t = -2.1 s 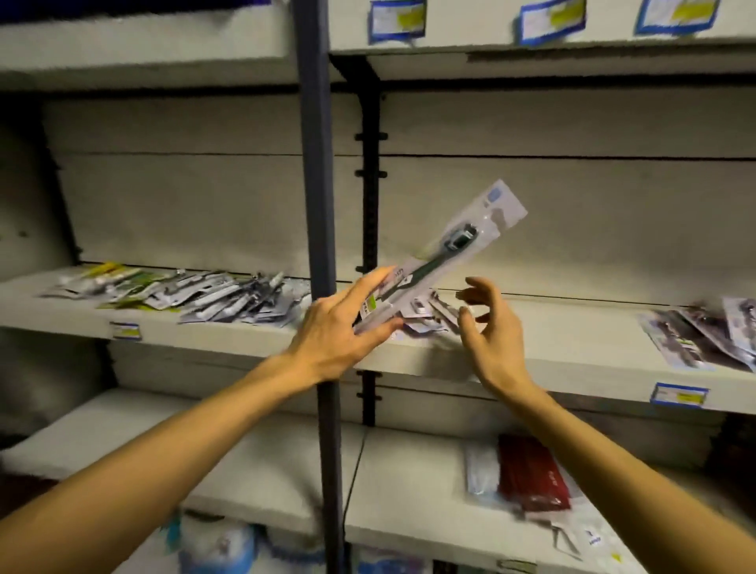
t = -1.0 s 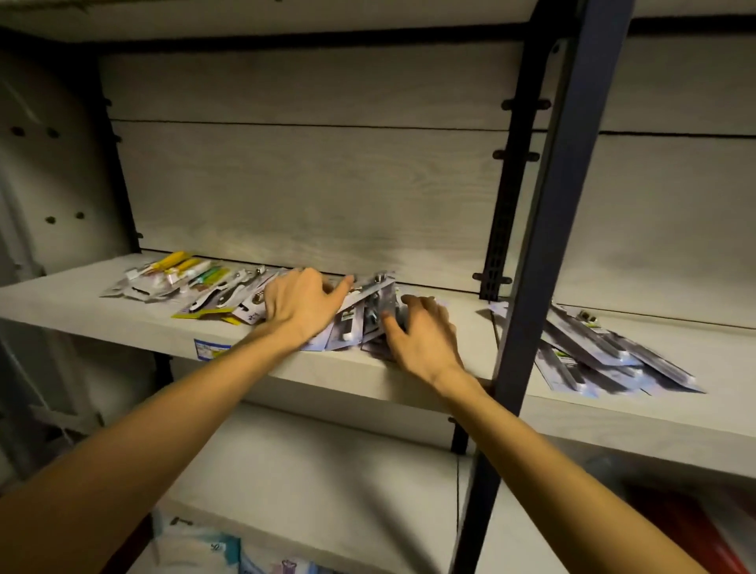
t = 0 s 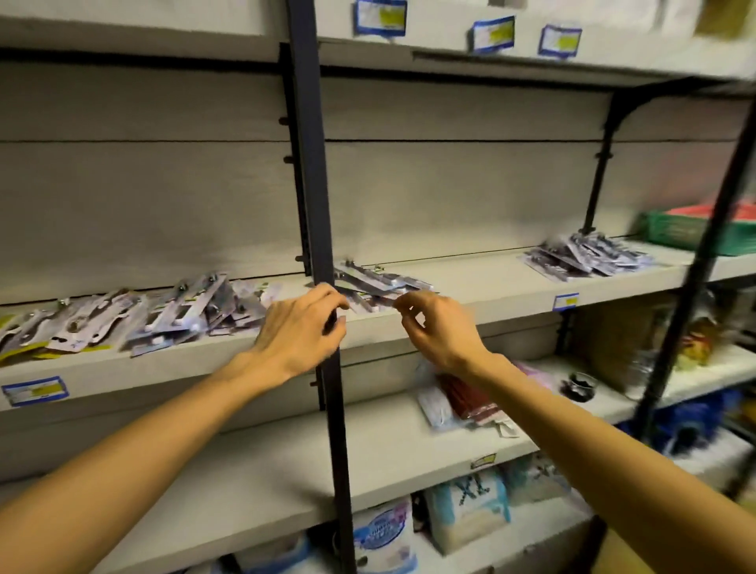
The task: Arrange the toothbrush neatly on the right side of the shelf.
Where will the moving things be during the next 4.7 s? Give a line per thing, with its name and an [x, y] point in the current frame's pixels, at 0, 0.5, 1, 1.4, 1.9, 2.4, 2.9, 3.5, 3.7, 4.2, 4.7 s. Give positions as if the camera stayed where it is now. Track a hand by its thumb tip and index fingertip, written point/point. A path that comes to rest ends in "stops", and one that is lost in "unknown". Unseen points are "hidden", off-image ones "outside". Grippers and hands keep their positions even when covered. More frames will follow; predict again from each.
packaged purple toothbrush: hidden hidden [577, 256] [577, 256] [577, 256] [555, 260] [543, 263] [552, 254] [547, 258] [542, 258] [535, 262]
packaged purple toothbrush: hidden hidden [583, 248] [583, 248] [560, 253] [519, 266] [529, 273] [538, 273] [538, 274] [540, 274] [524, 282]
packaged purple toothbrush: hidden hidden hidden hidden [580, 265] [589, 253] [621, 235] stops
left hand: [343, 317]/[345, 308] [492, 296]/[482, 279] [562, 272]/[551, 265] [555, 251]/[546, 252] [547, 240]/[534, 250] [506, 252]/[499, 261] [498, 264]/[484, 260] [507, 254]/[499, 253] [504, 258]/[493, 259] [508, 256]/[503, 254] [507, 258]/[501, 255]
right hand: [404, 314]/[393, 308] [544, 289]/[538, 273] [604, 260]/[602, 246] [579, 255]/[576, 250] [567, 239]/[559, 239] [525, 248]/[516, 243] [516, 249]/[511, 247] [526, 255]/[514, 249] [525, 254]/[515, 249] [532, 255]/[521, 250] [525, 252]/[511, 239]

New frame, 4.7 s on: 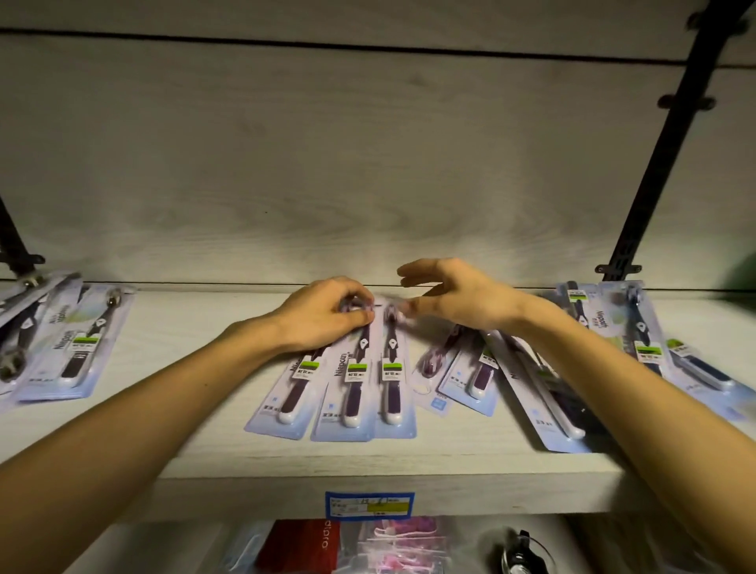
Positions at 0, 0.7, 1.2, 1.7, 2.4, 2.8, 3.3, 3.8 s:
packaged purple toothbrush: [305, 370] [218, 359] stops
packaged purple toothbrush: [357, 372] [341, 364] [271, 356] stops
packaged purple toothbrush: [392, 370] [380, 364] [335, 331] [353, 370] [364, 356] [346, 357] [346, 358] [355, 359]
packaged purple toothbrush: [439, 352] [430, 346] [399, 244] [391, 374] stops
packaged purple toothbrush: [486, 361] [486, 361] [486, 361] [486, 361] [479, 363] [441, 367] [437, 361] [449, 379]
packaged purple toothbrush: [543, 385] [543, 385] [543, 385] [543, 385] [558, 400] [507, 397] [502, 373] [506, 377]
left hand: [371, 312]/[372, 301] [383, 309]/[379, 303] [330, 259]/[330, 252] [366, 309]/[358, 303] [376, 282]/[365, 279] [378, 297]/[372, 297] [450, 316]/[440, 291] [445, 308]/[442, 304]
right hand: [401, 310]/[398, 272] [423, 359]/[404, 343] [380, 198]/[391, 198] [395, 275]/[410, 302] [477, 328]/[475, 328] [432, 331]/[423, 323] [467, 310]/[466, 298] [476, 317]/[462, 295]

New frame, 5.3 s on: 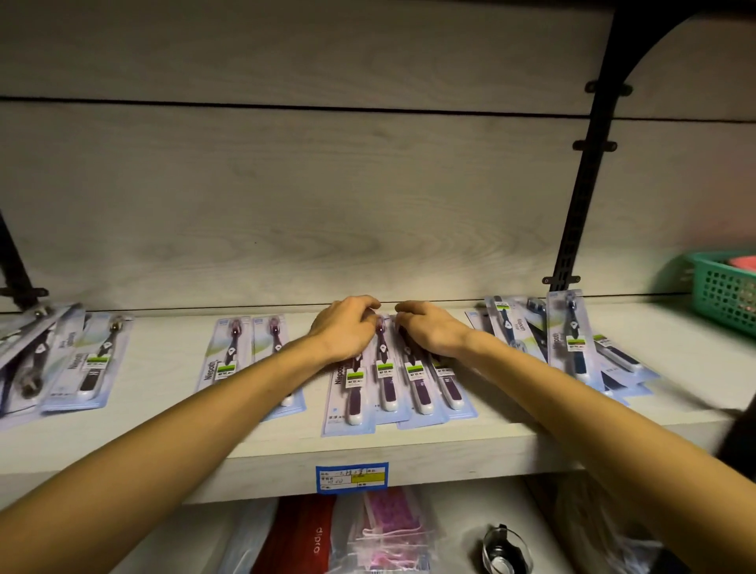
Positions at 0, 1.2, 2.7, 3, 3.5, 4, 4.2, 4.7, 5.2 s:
packaged purple toothbrush: [224, 369] [240, 380] [285, 382] [310, 379] [266, 378] hidden hidden hidden hidden
packaged purple toothbrush: [278, 355] [275, 372] [314, 384] [355, 387] [312, 383] [297, 375] stops
packaged purple toothbrush: [354, 379] [346, 372] [349, 376] [384, 383] [337, 381] [326, 372] stops
packaged purple toothbrush: [415, 372] [414, 374] [413, 375] [413, 376] [349, 383] [324, 380] stops
packaged purple toothbrush: [443, 369] [440, 381] [440, 375] [440, 376] [385, 381] [362, 384] stops
packaged blue toothbrush: hidden [509, 344] [509, 344] [509, 344] [488, 361] [441, 364] [442, 361] [464, 339] [409, 313]
packaged blue toothbrush: hidden hidden hidden hidden [525, 375] [488, 367] stops
left hand: [377, 312]/[378, 301] [304, 321]/[304, 321] [369, 315]/[358, 301] [458, 348]/[433, 320] [401, 358]/[397, 328] [421, 345]/[440, 298] [404, 341]/[443, 325] [413, 316]/[426, 305] [405, 322]/[407, 291]
right hand: [400, 314]/[396, 310] [336, 324]/[344, 321] [405, 289]/[405, 279] [476, 312]/[491, 300] [462, 336]/[458, 321] [450, 327]/[444, 308] [480, 318]/[473, 304] [499, 304]/[487, 308] [472, 301]/[466, 301]

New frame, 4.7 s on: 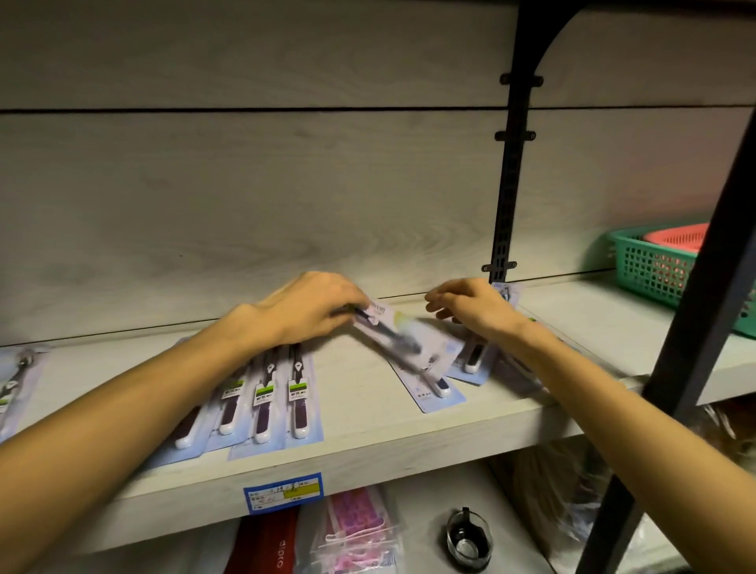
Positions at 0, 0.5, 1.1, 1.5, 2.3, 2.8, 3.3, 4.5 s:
packaged blue toothbrush: [399, 336] [337, 316] [386, 359] [383, 357] [363, 369] [362, 363] [372, 366] [375, 373]
packaged blue toothbrush: [425, 373] [425, 373] [425, 373] [420, 361] [399, 369] [394, 356] [404, 361] [403, 364]
packaged blue toothbrush: [478, 341] [478, 341] [480, 343] [472, 359] [453, 356] [434, 357] stops
packaged blue toothbrush: hidden hidden [503, 352] [503, 352] [496, 355] [479, 357] [479, 357] [457, 354]
packaged blue toothbrush: hidden hidden hidden hidden hidden [522, 331] [512, 334] [501, 336]
left hand: [352, 317]/[365, 305] [340, 325]/[343, 293] [401, 317]/[381, 299] [405, 320]/[384, 305] [387, 318]/[374, 323] [388, 303]/[374, 312] [417, 306]/[396, 290] [439, 308]/[430, 310]
right hand: [437, 297]/[426, 302] [411, 297]/[407, 297] [466, 298]/[475, 278] [428, 308]/[422, 284] [419, 310]/[422, 314] [459, 299]/[461, 298] [468, 304]/[468, 310] [469, 308]/[463, 307]

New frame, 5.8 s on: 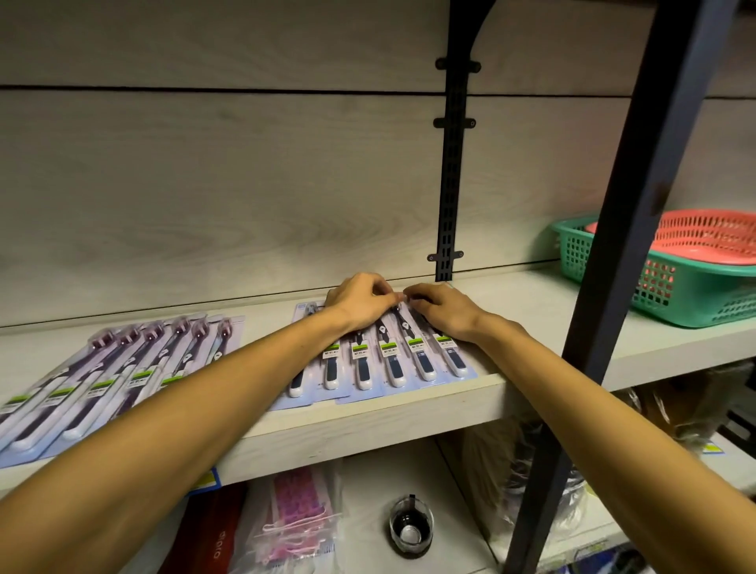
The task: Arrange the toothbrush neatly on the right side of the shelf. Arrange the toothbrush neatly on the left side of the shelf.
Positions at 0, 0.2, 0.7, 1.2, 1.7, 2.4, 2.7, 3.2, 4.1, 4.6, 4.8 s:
packaged purple toothbrush: [21, 398] [21, 398] [21, 398] [21, 398] [21, 398] [45, 380] [83, 368] [139, 368] [120, 388] stops
packaged purple toothbrush: [59, 393] [59, 393] [59, 393] [59, 393] [59, 393] [65, 384] [105, 371] [156, 373] [133, 383] [119, 390] [119, 390]
packaged purple toothbrush: [102, 387] [102, 387] [102, 387] [102, 387] [102, 387] [95, 388] [143, 373] [192, 376] [175, 380] [165, 382] [165, 382]
packaged purple toothbrush: [142, 378] [142, 378] [142, 378] [142, 378] [142, 378] [138, 379] [180, 368] [225, 371] [209, 374] [200, 376] [200, 376]
packaged purple toothbrush: [175, 379] [175, 379] [175, 379] [175, 379] [175, 379] [170, 373] [208, 360] [252, 364] [256, 369] stops
packaged purple toothbrush: [215, 361] [215, 361] [215, 361] [215, 361] [215, 361] [174, 376] [218, 360] [270, 362] [287, 366] stops
packaged blue toothbrush: [300, 359] [300, 359] [295, 356] [326, 340] [339, 352] stops
packaged blue toothbrush: [331, 350] [331, 350] [329, 352] [355, 339] [357, 351] [357, 351] [357, 351] [357, 351] [357, 351] hidden hidden
packaged blue toothbrush: [359, 350] [358, 348] [357, 349] [386, 340] [374, 354] [374, 354] [374, 354] [374, 354] [374, 354] hidden hidden
packaged blue toothbrush: [387, 349] [386, 347] [386, 346] [412, 338] [401, 350] [401, 350] [401, 350] [401, 350] [401, 350] hidden hidden
packaged blue toothbrush: [416, 344] [413, 343] [415, 345] [437, 332] [432, 344] [432, 344] [432, 344] [432, 344] [432, 344] hidden hidden
packaged blue toothbrush: [444, 340] [439, 340] [445, 347] [458, 329] [456, 343] [456, 343] [456, 343] [456, 343] [456, 343] hidden hidden
left hand: [407, 293]/[394, 298] [393, 290]/[390, 294] [353, 322]/[344, 296] [386, 332]/[367, 321] [395, 322]/[382, 303] [87, 410]/[112, 359] [161, 393]/[161, 347] [213, 408]/[208, 348] [7, 380]/[38, 334] outside outside
right hand: [413, 301]/[406, 293] [408, 299]/[401, 292] [390, 318]/[392, 301] [401, 320]/[407, 312] [422, 323]/[421, 322] [134, 406]/[153, 368] [181, 391]/[203, 382] [219, 384]/[245, 359] [95, 373]/[129, 346] outside outside

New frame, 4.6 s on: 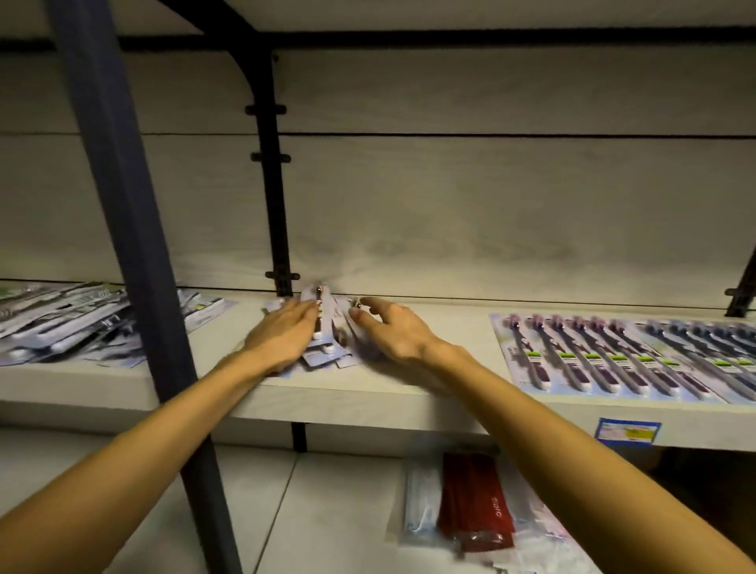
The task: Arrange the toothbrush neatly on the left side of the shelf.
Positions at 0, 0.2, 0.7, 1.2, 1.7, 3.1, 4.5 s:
packaged brown toothbrush: [400, 335] [407, 337] [425, 343] [446, 337] [446, 337] [446, 337] [453, 344]
packaged brown toothbrush: [318, 317] [346, 326] [390, 335] [416, 338] [438, 347] [448, 357] [430, 346]
packaged brown toothbrush: hidden hidden [364, 348] [366, 341] [370, 344] [422, 331] [407, 347]
packaged brown toothbrush: hidden hidden hidden [390, 338] [392, 338] [341, 341] [368, 343]
packaged brown toothbrush: [278, 349] [282, 350] [301, 322] stops
left hand: [312, 308]/[320, 307] [343, 313]/[349, 309] [372, 300]/[377, 302] [380, 308]/[385, 296] [399, 314]/[383, 302] [409, 304]/[412, 294] [391, 312]/[384, 306]
right hand: [352, 309]/[361, 304] [360, 328]/[371, 344] [404, 301]/[414, 293] [404, 312]/[399, 305] [418, 308]/[417, 304] [451, 277]/[447, 285] [422, 286]/[419, 304]

